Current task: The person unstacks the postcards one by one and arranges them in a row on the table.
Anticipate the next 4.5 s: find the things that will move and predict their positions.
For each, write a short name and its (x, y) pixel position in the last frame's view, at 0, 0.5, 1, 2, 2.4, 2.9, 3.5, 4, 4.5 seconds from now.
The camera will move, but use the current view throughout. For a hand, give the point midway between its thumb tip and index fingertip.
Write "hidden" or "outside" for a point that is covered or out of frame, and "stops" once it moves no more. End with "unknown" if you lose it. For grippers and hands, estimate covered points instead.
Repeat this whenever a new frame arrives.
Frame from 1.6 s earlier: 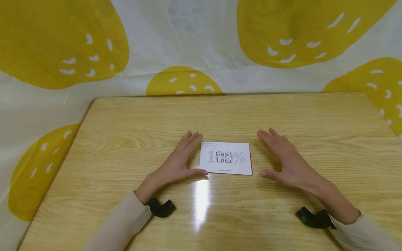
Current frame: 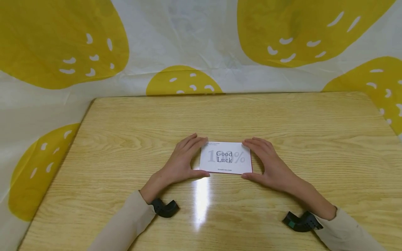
white "Good Luck" postcard: (225, 158) (226, 157) (224, 153) (206, 146) (196, 141) (183, 136) (168, 131) (155, 125) (147, 124)
left hand: (212, 158) (212, 157) (210, 154) (189, 147) (179, 142) (168, 137) (155, 132) (143, 126) (134, 124)
right hand: (247, 160) (249, 159) (249, 156) (233, 152) (222, 145) (209, 140) (191, 132) (177, 126) (167, 125)

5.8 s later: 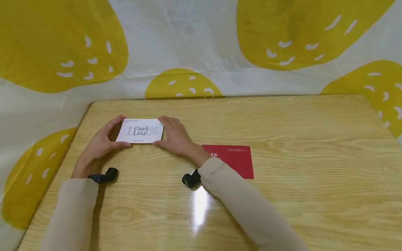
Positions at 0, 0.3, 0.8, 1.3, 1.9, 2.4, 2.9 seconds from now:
right hand: (159, 130) (159, 130) (161, 130) (161, 129) (161, 128) (161, 127) (167, 127)

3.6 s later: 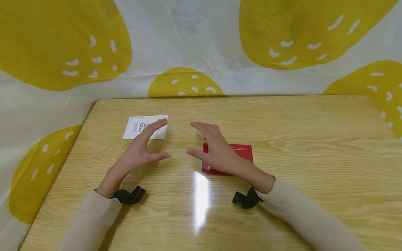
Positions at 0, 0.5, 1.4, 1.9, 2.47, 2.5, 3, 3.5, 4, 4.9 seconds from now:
red postcard with four lines of text: (228, 160) (228, 160) (228, 160) (228, 160) (228, 160) (228, 160) (228, 159) (228, 161) (228, 161) (225, 151)
left hand: (172, 140) (187, 151) (204, 160) (209, 161) stops
right hand: (193, 138) (217, 152) (245, 161) (248, 164) (250, 162) (250, 162) (249, 163) (249, 163) (249, 163) (247, 154)

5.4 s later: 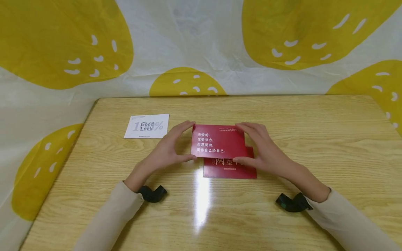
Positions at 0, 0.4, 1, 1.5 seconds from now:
red postcard with four lines of text: (219, 142) (211, 134) (201, 127) (196, 126)
left hand: (199, 141) (193, 134) (184, 127) (181, 126)
right hand: (240, 144) (232, 136) (219, 126) (213, 124)

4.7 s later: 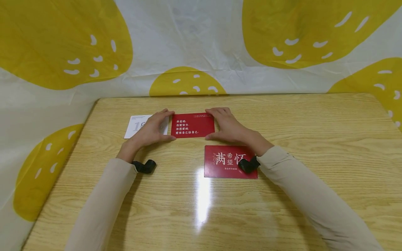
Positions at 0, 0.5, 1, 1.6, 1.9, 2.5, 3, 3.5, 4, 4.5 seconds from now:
left hand: (178, 125) (179, 125) (191, 128) (206, 149) (210, 159) stops
right hand: (209, 124) (210, 122) (218, 126) (237, 147) (247, 158) (252, 163) stops

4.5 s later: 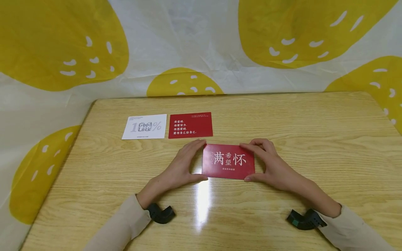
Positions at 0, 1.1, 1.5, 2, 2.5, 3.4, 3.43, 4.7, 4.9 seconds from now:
red postcard with large Chinese characters: (229, 161) (230, 160) (232, 155) (236, 144) (239, 134) (238, 123) stops
left hand: (211, 161) (213, 159) (215, 154) (219, 145) (221, 134) (223, 124) stops
right hand: (247, 162) (252, 164) (257, 158) (262, 148) (265, 138) (260, 124) stops

